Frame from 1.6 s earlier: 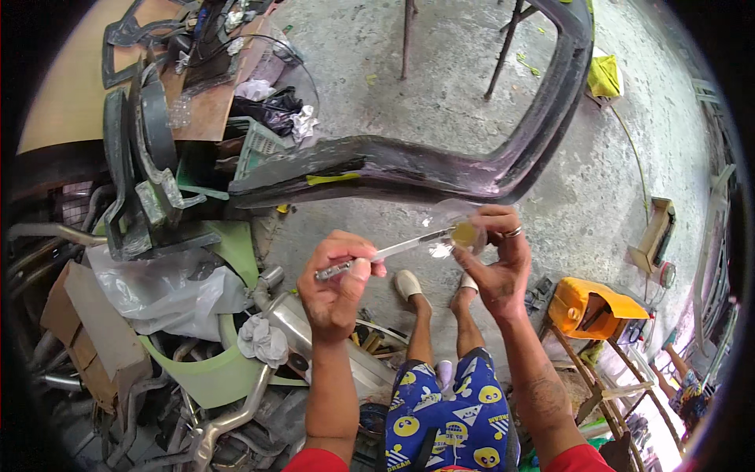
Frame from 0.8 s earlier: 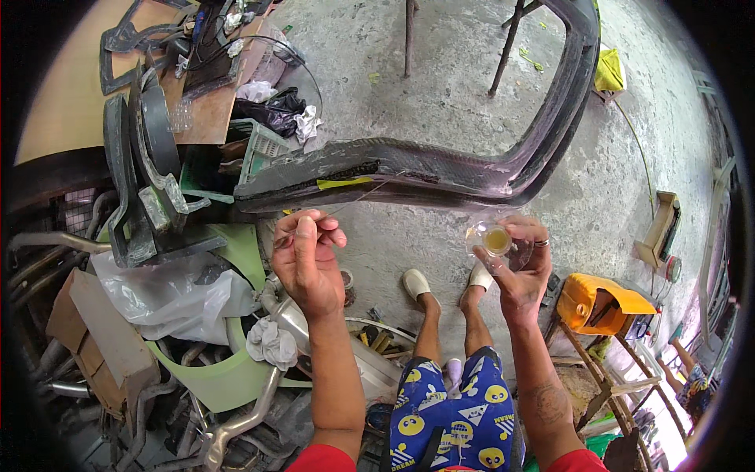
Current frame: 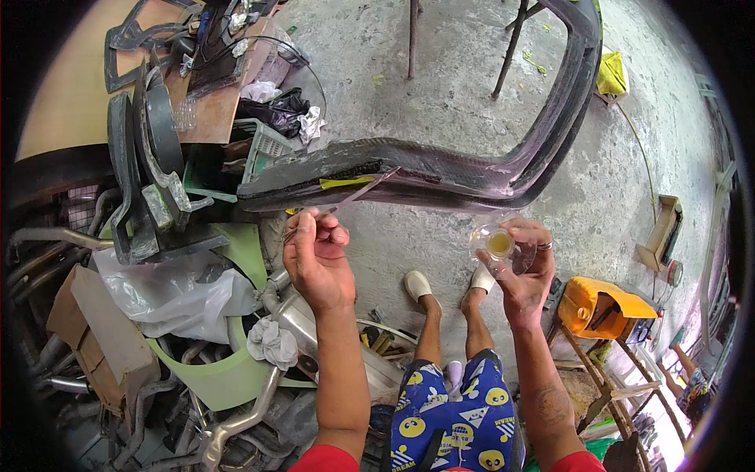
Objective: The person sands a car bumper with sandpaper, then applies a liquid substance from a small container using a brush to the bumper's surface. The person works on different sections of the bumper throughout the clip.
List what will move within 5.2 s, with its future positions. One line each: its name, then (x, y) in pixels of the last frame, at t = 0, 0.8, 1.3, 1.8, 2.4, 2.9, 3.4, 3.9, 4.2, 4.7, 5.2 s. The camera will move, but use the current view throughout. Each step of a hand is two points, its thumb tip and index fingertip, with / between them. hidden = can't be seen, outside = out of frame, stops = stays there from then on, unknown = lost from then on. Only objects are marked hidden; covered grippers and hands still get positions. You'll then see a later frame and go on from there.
thin metal applicator blade: (343, 203) (337, 206) (338, 205) (345, 208) (358, 210) (365, 205) (381, 210) (395, 215) (405, 219) (414, 223) (416, 271)
left hand: (301, 219)/(315, 214) (300, 225)/(312, 219) (301, 227)/(313, 221) (311, 228)/(323, 222) (335, 228)/(343, 224) (340, 229)/(348, 226) (354, 232)/(364, 228) (365, 235)/(375, 231) (372, 236)/(381, 230) (386, 240)/(396, 236) (380, 288)/(384, 273)

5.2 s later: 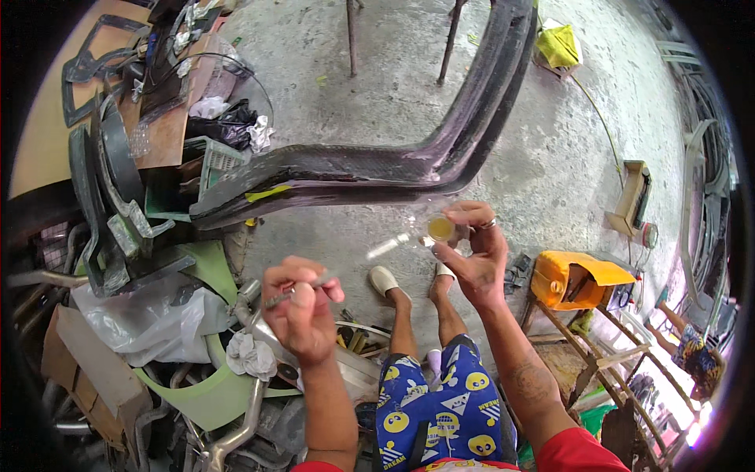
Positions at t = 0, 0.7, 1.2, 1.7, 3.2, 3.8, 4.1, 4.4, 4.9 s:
thin metal applicator blade: (337, 270) (328, 235) (318, 221) (318, 219) (310, 217) (350, 213) (362, 210) (374, 223) (369, 220)
small clear plastic cup: (439, 227) (441, 203) (452, 217) (454, 218) (453, 219) (471, 218) (510, 216) stops
left hand: (303, 291)/(307, 276) (295, 254)/(299, 240) (288, 238)/(295, 225) (280, 232)/(293, 227) (273, 244)/(285, 234) (329, 240)/(336, 231) (346, 238)/(353, 230) (356, 248)/(363, 242) (352, 246)/(361, 238)
right hand: (431, 248)/(450, 220) (431, 224)/(453, 201) (443, 239)/(466, 215) (443, 241)/(467, 213) (444, 243)/(463, 216) (458, 239)/(480, 215) (494, 229)/(518, 210) (502, 231)/(525, 212) (502, 229)/(524, 210)

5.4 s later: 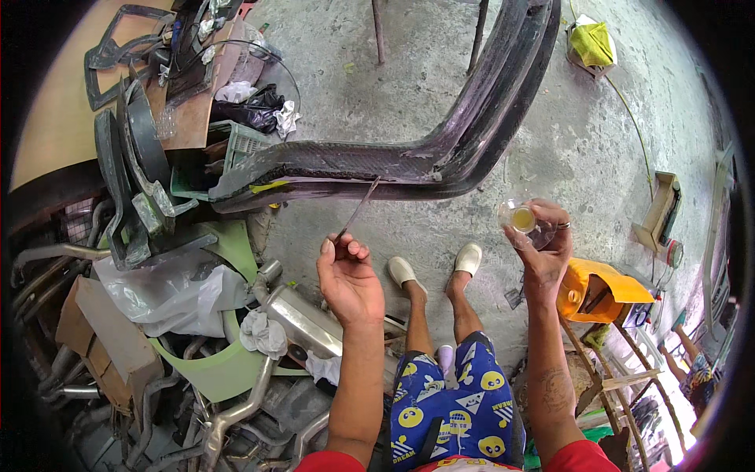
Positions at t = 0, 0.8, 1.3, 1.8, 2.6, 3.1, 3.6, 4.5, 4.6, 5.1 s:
thin metal applicator blade: (353, 217) (385, 252) (367, 238) (343, 224) (349, 213) (351, 215) (340, 212) (386, 229) (383, 237) (416, 265)
small clear plastic cup: (523, 219) (467, 208) (450, 204) (468, 200) (488, 198) (508, 200) (507, 202) (516, 209) (509, 210) (470, 239)
left hand: (323, 245)/(333, 237) (338, 269)/(344, 258) (338, 255)/(341, 244) (312, 240)/(317, 227) (313, 232)/(323, 224) (315, 234)/(326, 227) (309, 240)/(319, 231) (362, 249)/(370, 243) (355, 255)/(362, 249) (401, 277)/(407, 268)
right hand: (506, 234)/(532, 213) (461, 229)/(481, 204) (445, 223)/(466, 201) (459, 221)/(481, 199) (477, 221)/(501, 194) (496, 218)/(518, 194) (495, 219)/(517, 195) (506, 224)/(527, 201) (503, 227)/(523, 203) (463, 253)/(480, 232)

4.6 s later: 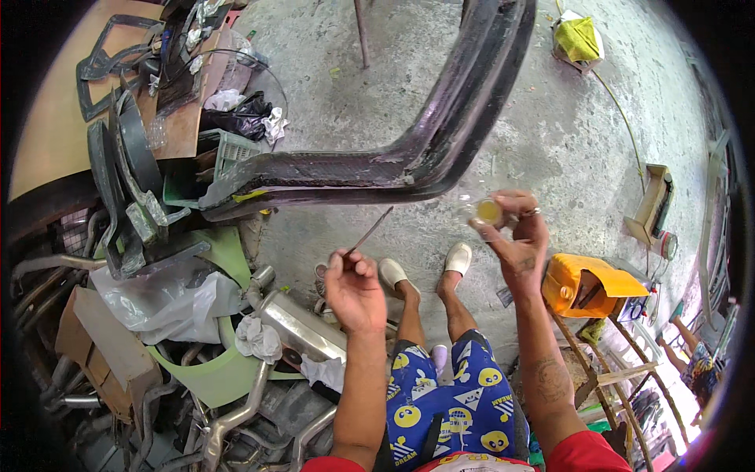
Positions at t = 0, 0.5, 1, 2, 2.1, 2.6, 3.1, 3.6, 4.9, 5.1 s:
thin metal applicator blade: (362, 241) (391, 266) (338, 234) (334, 216) (338, 216) (351, 215) (335, 217) (331, 218) (343, 216) (308, 215)
small clear plastic cup: (485, 210) (445, 240) (448, 207) (464, 230) (468, 232) (469, 230) (472, 233) (471, 235) (464, 234) (464, 234)
left hand: (335, 259)/(343, 253) (376, 279)/(382, 270) (310, 252)/(314, 237) (301, 232)/(312, 221) (304, 231)/(316, 220) (317, 228)/(329, 219) (306, 233)/(315, 222) (303, 236)/(312, 228) (315, 237)/(324, 226) (283, 246)/(291, 234)
right hand: (480, 227)/(499, 202) (439, 253)/(455, 233) (437, 227)/(458, 206) (457, 247)/(478, 226) (458, 248)/(479, 227) (460, 249)/(480, 226) (462, 250)/(482, 229) (462, 253)/(482, 232) (454, 253)/(474, 229) (456, 253)/(476, 229)

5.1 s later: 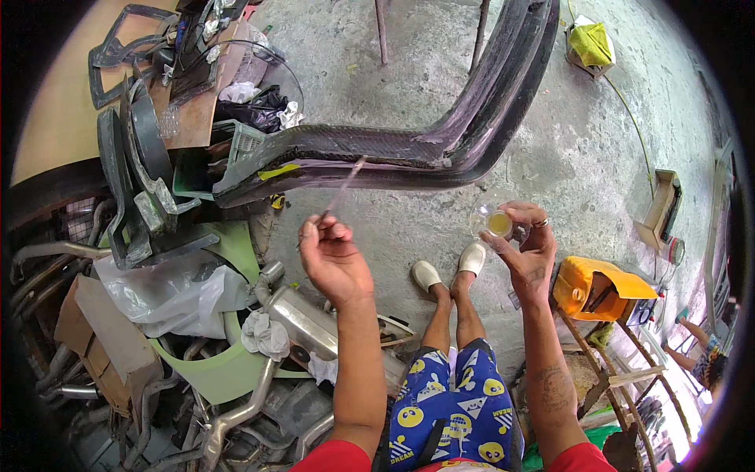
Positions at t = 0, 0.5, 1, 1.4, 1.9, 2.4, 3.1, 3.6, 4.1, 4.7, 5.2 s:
thin metal applicator blade: (335, 198) (349, 199) (346, 200) (293, 211) (363, 283) (328, 307) (328, 267) (300, 230) (261, 190) (255, 197) (263, 198)
small clear plastic cup: (495, 222) (490, 222) (487, 221) (482, 220) (479, 212) (411, 253) (391, 247) (415, 209) (454, 235) stops
left hand: (306, 229)/(315, 217) (316, 225)/(325, 215) (316, 221)/(326, 213) (271, 243)/(278, 231) (360, 291)/(359, 281) (330, 313)/(325, 298) (311, 274)/(318, 263) (269, 244)/(279, 233) (231, 205)/(240, 192) (231, 214)/(238, 197) (237, 220)/(243, 205)
right hand: (486, 241)/(507, 217) (480, 241)/(500, 216) (476, 240)/(496, 215) (473, 239)/(493, 213) (477, 228)/(481, 202) (413, 267)/(407, 242) (392, 261)/(397, 237) (407, 236)/(426, 202) (451, 259)/(465, 226) stops

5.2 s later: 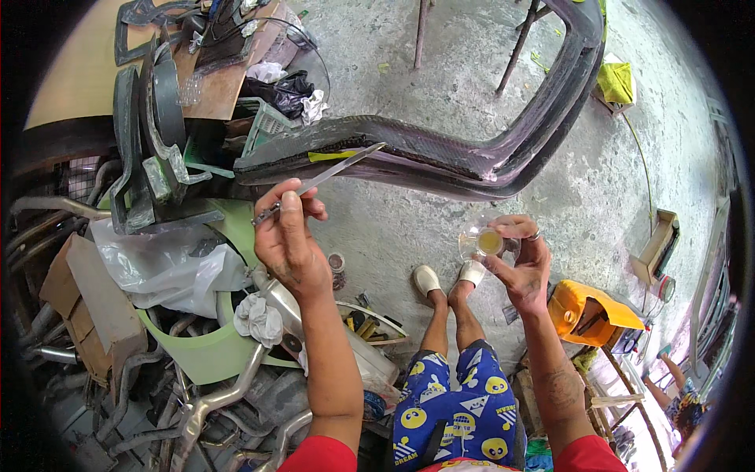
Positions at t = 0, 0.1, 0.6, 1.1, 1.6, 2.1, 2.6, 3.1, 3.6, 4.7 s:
thin metal applicator blade: (319, 179) (324, 184) (321, 184) (337, 185) (316, 185) (325, 186) (359, 178) (400, 188) (442, 211) (446, 254)
small clear plastic cup: (486, 241) (485, 241) (485, 240) (481, 240) (477, 238) (474, 240) (474, 242) (485, 245) (507, 247) (518, 263)
left hand: (287, 197)/(294, 183) (293, 205)/(299, 187) (288, 211)/(295, 194) (308, 210)/(312, 194) (288, 212)/(295, 195) (294, 212)/(306, 203) (339, 210)/(348, 202) (372, 218)/(382, 210) (409, 234)/(416, 223) (408, 264)/(416, 255)
right hand: (480, 262)/(498, 233) (479, 262)/(496, 232) (481, 260)/(496, 231) (475, 258)/(492, 230) (471, 256)/(488, 228) (467, 259)/(484, 231) (468, 261)/(485, 234) (479, 264)/(496, 238) (499, 265)/(518, 242) (510, 280)/(529, 261)

